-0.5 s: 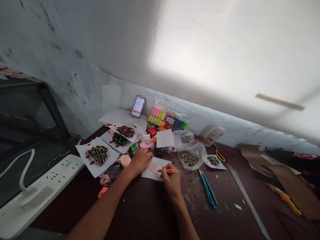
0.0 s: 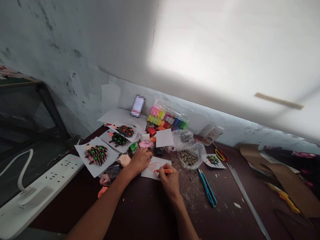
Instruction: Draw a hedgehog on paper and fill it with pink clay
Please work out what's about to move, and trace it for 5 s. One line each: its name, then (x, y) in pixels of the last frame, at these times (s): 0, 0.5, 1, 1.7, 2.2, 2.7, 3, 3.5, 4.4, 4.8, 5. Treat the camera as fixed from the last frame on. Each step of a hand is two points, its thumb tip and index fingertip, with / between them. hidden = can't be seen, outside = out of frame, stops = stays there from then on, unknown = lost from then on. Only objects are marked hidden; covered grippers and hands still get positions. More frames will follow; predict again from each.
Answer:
right hand: (161, 167)/(161, 174) (164, 163)/(163, 169) (161, 163)/(160, 168) (161, 163)/(160, 168) (163, 164)/(161, 169) (161, 164)/(160, 169) (162, 164)/(161, 170) (163, 164)/(161, 171) (162, 165)/(161, 171) stops

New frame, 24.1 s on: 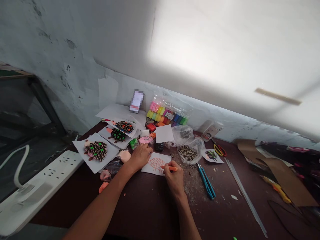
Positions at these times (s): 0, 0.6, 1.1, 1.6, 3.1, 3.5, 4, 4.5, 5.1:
right hand: (166, 164)/(165, 170) (170, 165)/(169, 171) (168, 164)/(167, 171) (167, 165)/(166, 172) (171, 165)/(170, 171) stops

